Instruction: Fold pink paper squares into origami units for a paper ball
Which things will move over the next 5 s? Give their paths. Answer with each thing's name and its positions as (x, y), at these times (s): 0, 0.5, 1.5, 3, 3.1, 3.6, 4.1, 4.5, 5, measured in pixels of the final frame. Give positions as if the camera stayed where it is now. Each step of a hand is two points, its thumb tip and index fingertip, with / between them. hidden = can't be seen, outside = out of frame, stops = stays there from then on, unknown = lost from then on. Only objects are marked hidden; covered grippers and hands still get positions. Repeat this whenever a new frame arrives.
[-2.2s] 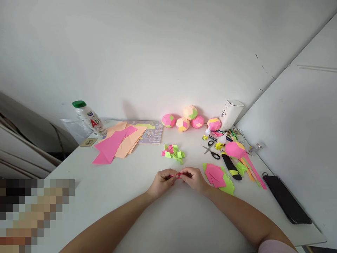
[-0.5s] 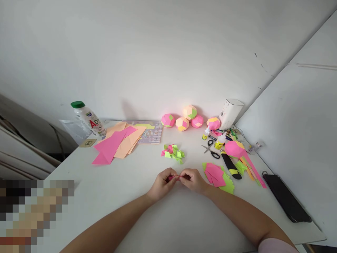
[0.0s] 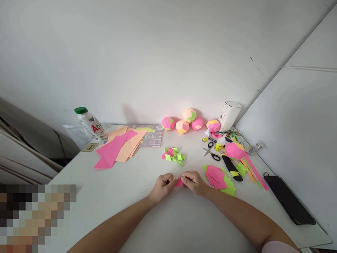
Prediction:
small folded pink paper: (179, 183) (179, 177) (178, 176) (177, 175) (177, 175) (176, 176) (177, 178) stops
left hand: (178, 177)/(168, 186) (178, 177)/(177, 180) (175, 171)/(175, 167) (176, 174)/(177, 168) (176, 174)/(177, 168) (177, 174)/(178, 170) (177, 174)/(178, 172) (178, 175)/(178, 178) (177, 176)/(182, 173)
right hand: (182, 178)/(183, 185) (181, 178)/(182, 180) (183, 180)/(181, 181) (184, 176)/(184, 178) (183, 178)/(183, 180) (182, 184)/(179, 184) (181, 182)/(176, 183) (181, 184)/(175, 185) (181, 178)/(179, 180)

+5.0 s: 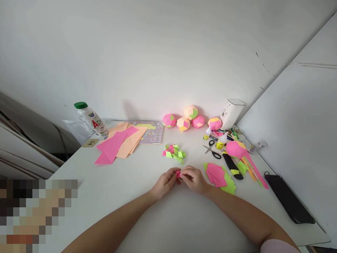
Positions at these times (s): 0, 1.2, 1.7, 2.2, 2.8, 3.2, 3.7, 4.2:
left hand: (178, 173)/(182, 171) (180, 177)/(178, 181) (180, 177)/(177, 181) (179, 174)/(174, 178) (179, 173)/(177, 179) (177, 175)/(177, 179) (177, 170)/(179, 175) (178, 172)/(181, 170)
right hand: (182, 175)/(180, 177) (181, 177)/(182, 178) (184, 180)/(185, 180) (184, 177)/(187, 178) (182, 174)/(184, 173) (183, 173)/(185, 173) (181, 177)/(183, 177) (181, 176)/(179, 177)

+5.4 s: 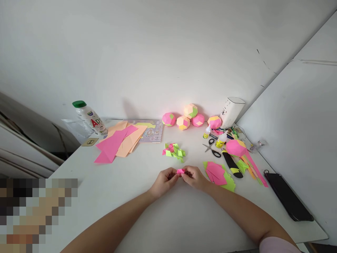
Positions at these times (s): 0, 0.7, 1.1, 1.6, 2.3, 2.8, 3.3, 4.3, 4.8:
left hand: (179, 175)/(179, 178) (181, 175)/(177, 182) (179, 173)/(176, 179) (180, 177)/(178, 180) (180, 175)/(178, 178) (177, 178)/(175, 179) (177, 170)/(176, 174) (178, 169)/(177, 173) (178, 171)/(180, 170)

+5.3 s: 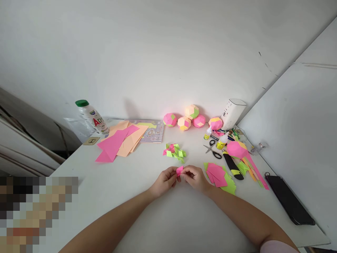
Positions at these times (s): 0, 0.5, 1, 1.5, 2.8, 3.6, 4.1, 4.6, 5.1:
left hand: (179, 175)/(182, 173) (180, 176)/(184, 173) (180, 175)/(182, 169) (180, 179)/(183, 171) (179, 177)/(177, 183) (179, 176)/(179, 184) (180, 178)/(180, 183) (178, 180)/(179, 183) (180, 176)/(180, 179)
right hand: (182, 174)/(182, 176) (182, 173)/(185, 172) (182, 175)/(183, 170) (184, 179)/(183, 179) (185, 180)/(187, 180) stops

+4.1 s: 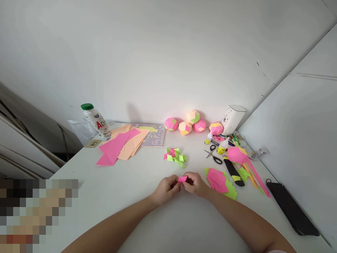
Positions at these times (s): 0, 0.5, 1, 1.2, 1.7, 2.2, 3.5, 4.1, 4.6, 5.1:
left hand: (180, 183)/(180, 188) (178, 185)/(179, 188) (181, 181)/(180, 184) (181, 181)/(178, 187) (181, 182)/(178, 188) (180, 183)/(177, 189) (181, 182)/(179, 188) (180, 181)/(180, 187) (179, 176)/(175, 184) (180, 177)/(179, 182)
right hand: (184, 185)/(187, 185) (185, 185)/(187, 185) (185, 184)/(186, 184) (184, 183)/(187, 183) (184, 184)/(188, 184) (185, 184)/(188, 184) (185, 184)/(188, 184) (184, 182)/(183, 182) (183, 185)/(179, 184) (181, 182)/(182, 185)

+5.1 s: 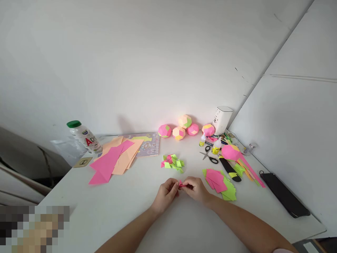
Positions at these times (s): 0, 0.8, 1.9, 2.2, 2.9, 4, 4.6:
left hand: (179, 182)/(179, 188) (180, 183)/(181, 189) (178, 182)/(178, 190) (179, 182)/(180, 184) (177, 181)/(176, 188) (179, 184)/(178, 179) (179, 184)/(178, 189)
right hand: (180, 187)/(182, 190) (181, 186)/(183, 183) (182, 187)/(181, 184) (181, 185)/(182, 187) stops

